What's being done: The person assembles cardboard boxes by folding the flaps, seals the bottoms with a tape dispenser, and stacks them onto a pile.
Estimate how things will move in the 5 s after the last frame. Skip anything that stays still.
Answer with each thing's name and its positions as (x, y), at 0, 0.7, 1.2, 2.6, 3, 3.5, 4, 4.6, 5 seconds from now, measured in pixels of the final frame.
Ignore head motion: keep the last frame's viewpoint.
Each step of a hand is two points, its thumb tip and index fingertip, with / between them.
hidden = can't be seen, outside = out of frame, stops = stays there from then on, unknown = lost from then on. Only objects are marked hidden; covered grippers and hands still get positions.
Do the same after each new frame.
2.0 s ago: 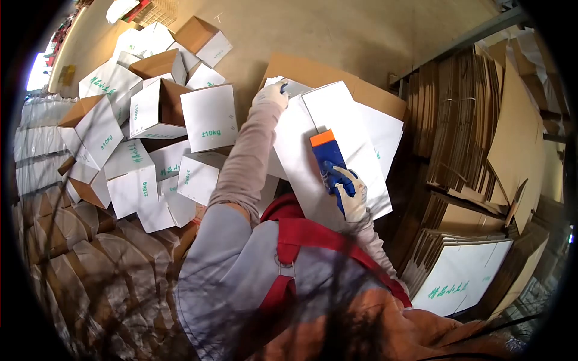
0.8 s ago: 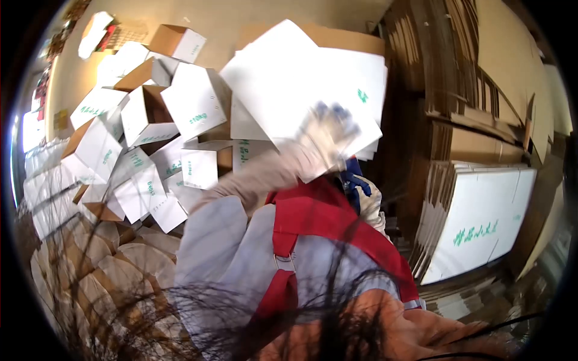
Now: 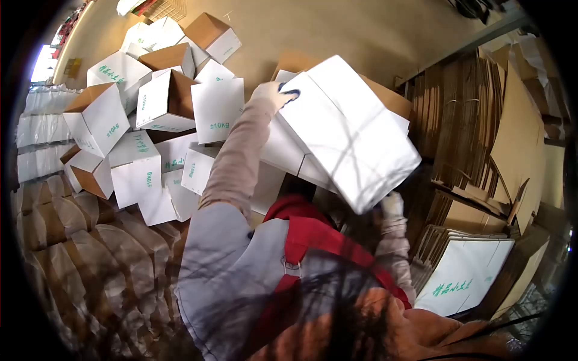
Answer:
blue and orange tape dispenser: (378, 211) (433, 171) (419, 193) (405, 198) (379, 236) (399, 229) (421, 238) (391, 220) (383, 198)
white cardboard box: (348, 134) (372, 147) (381, 134) (330, 124) (330, 124) (341, 133) (348, 135) (348, 135) (336, 130)
left hand: (295, 100)/(282, 89) (335, 183)/(328, 147) (342, 145)/(335, 129) (263, 163)/(272, 162) (368, 208)/(364, 208) (362, 154)/(360, 148) (386, 177)/(388, 202) (378, 191)/(376, 194) (373, 164)/(375, 145)
right hand: (378, 191)/(381, 191) (432, 177)/(434, 167) (414, 213)/(419, 201) (407, 221)/(408, 206) (393, 264)/(388, 251) (408, 243)/(405, 234) (433, 259)/(427, 250) (406, 247)/(402, 231) (391, 213)/(390, 201)

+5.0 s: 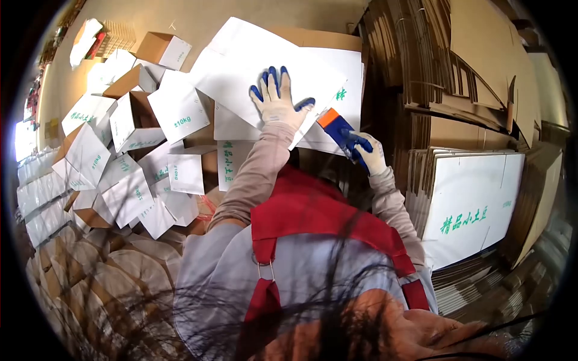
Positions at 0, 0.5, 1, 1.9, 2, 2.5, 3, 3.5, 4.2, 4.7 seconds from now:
blue and orange tape dispenser: (340, 133) (334, 136) (188, 105) (310, 186) (311, 187) (398, 96) (370, 59) (333, 24) (362, 72) (363, 71)
white cardboard box: (260, 79) (269, 81) (131, 91) (82, 67) stops
white cardboard box: (336, 95) (336, 95) (336, 95) (282, 80) (285, 79) (255, 82) (280, 105) (272, 86) (277, 110) (267, 108)
left hand: (310, 98)/(302, 78) (237, 69)/(224, 53) (55, 165)/(50, 174) (299, 62)/(300, 43) (298, 65)/(300, 49) (277, 76)/(280, 65) (273, 113)/(279, 99) (259, 129)/(256, 111) (316, 165)/(310, 154) (254, 58)/(239, 51)
right hand: (355, 146)/(350, 134) (334, 128)/(338, 125) (202, 106)/(197, 101) (326, 199)/(324, 193) (326, 201)/(323, 196) (408, 124)/(401, 107) (401, 57)/(377, 47) (313, 49)/(323, 40) (336, 94)/(345, 89) (340, 91)/(345, 83)

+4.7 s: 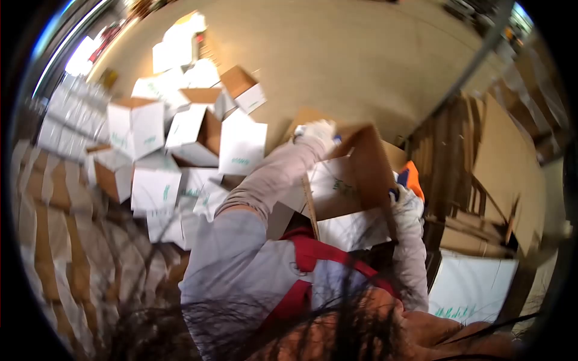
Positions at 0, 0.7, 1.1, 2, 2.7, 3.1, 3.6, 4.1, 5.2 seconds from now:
blue and orange tape dispenser: (409, 181) (371, 172) (346, 184) (347, 169) (356, 271) (348, 236) (337, 195) (353, 253) (424, 192)
white cardboard box: (348, 185) (342, 180) (344, 176) (341, 185) (350, 195) (326, 158) (273, 80) (291, 104) (291, 104)
white cardboard box: (332, 185) (332, 185) (332, 185) (332, 185) (332, 185) (332, 185) (332, 185) (338, 179) (370, 179)
left hand: (340, 145)/(330, 133) (351, 132)/(341, 129) (340, 147)/(341, 154) (314, 141)/(313, 135) (356, 139)/(344, 131) (314, 102)/(304, 102) (292, 106)/(288, 94) (349, 169)/(355, 156) (304, 179)/(311, 172)
right hand: (389, 192)/(394, 187) (365, 201)/(363, 188) (349, 210)/(344, 200) (351, 186)/(348, 176) (353, 270)/(355, 266) (349, 216)/(350, 210) (334, 201)/(334, 196) (359, 259)/(360, 253) (405, 200)/(407, 197)

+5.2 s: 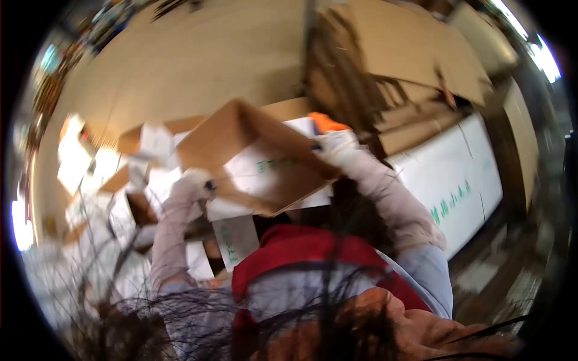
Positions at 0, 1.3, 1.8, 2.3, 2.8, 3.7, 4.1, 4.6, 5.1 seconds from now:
blue and orange tape dispenser: (328, 125) (300, 152) (257, 162) (267, 166) (253, 143) (329, 223) (282, 183) (306, 171) (432, 288)
white cardboard box: (257, 158) (258, 154) (267, 158) (259, 158) (267, 164) (285, 168) (217, 163) (179, 76) (179, 76)
left hand: (216, 196)/(218, 186) (209, 127)/(205, 116) (239, 104)/(233, 109) (248, 146)/(250, 151) (226, 118)/(222, 118) (253, 109)/(242, 110) (153, 138)/(150, 143) (232, 130)/(233, 121) (393, 147)/(391, 160)
right hand: (314, 146)/(316, 140) (292, 179)/(288, 168) (276, 184)/(267, 176) (283, 189)/(274, 181) (268, 159)/(260, 152) (321, 222)/(319, 215) (271, 183)/(274, 178) (317, 189)/(312, 178) (424, 294)/(430, 288)

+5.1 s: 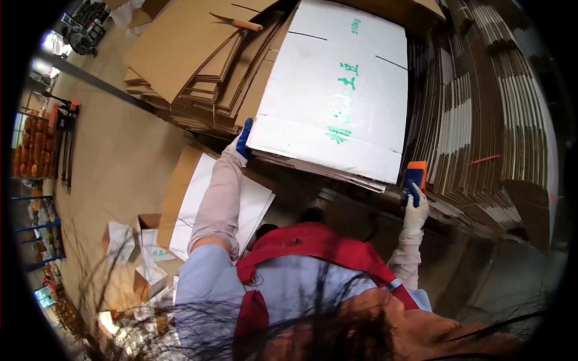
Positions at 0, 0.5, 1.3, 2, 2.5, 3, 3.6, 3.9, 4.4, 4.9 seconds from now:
blue and orange tape dispenser: (415, 182) (407, 197) hidden hidden hidden (284, 161) (244, 196) (249, 198) (275, 147) (146, 209)
bundle of flattened white boxes: (334, 90) (337, 101) (326, 166) (321, 154) (260, 189) (234, 216) stops
white cardboard box: hidden hidden hidden hidden hidden hidden (226, 215) (222, 218) (188, 245) (179, 249)
left hand: (246, 121)/(263, 126) (258, 156)/(263, 143) (231, 149)/(230, 135) (262, 83)/(258, 84) (159, 209)/(165, 203) (183, 280)/(185, 281) (200, 215)/(183, 201) (186, 218)/(174, 205) (173, 281)/(166, 273) (179, 262)/(172, 255)
right hand: (412, 195)/(414, 184) (401, 212)/(403, 201) (366, 185)/(366, 179) (374, 86)/(374, 82) (314, 130)/(312, 125) (286, 160)/(282, 154) (253, 193)/(247, 180) (256, 199)/(256, 181) (293, 140)/(280, 124) (151, 216)/(150, 202)

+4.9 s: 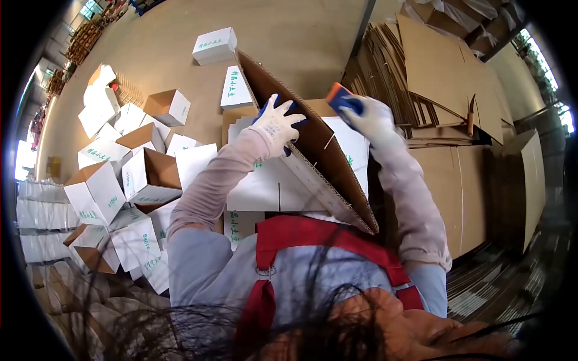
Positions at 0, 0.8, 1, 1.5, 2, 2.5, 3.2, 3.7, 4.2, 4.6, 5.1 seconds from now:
blue and orange tape dispenser: (343, 101) (368, 127) (366, 124) (359, 111) (330, 132) (285, 150) (290, 147) (278, 132) (372, 234) (341, 213) (307, 190)
white cardboard box: (305, 149) (300, 157) (298, 153) (293, 148) (282, 155) (294, 154) (282, 154) (291, 150) (308, 165) (296, 154) (183, 95)
left hand: (287, 153)/(291, 142) (327, 215)/(337, 186) (344, 217)/(337, 199) (277, 108)/(268, 89) (231, 98)/(218, 88) (266, 94)/(258, 97) (265, 124)/(270, 129) (250, 100)/(244, 97) (276, 98)/(264, 101) (259, 100)/(246, 103) (257, 104)/(251, 93)
right hand: (344, 111)/(349, 104) (351, 145)/(356, 142) (353, 140)/(359, 138) (341, 132)/(349, 127) (327, 162)/(318, 152) (310, 168)/(303, 159) (311, 168)/(303, 160) (292, 143)/(282, 133) (385, 249)/(380, 241) (347, 200)/(355, 197) (312, 193)/(307, 189)

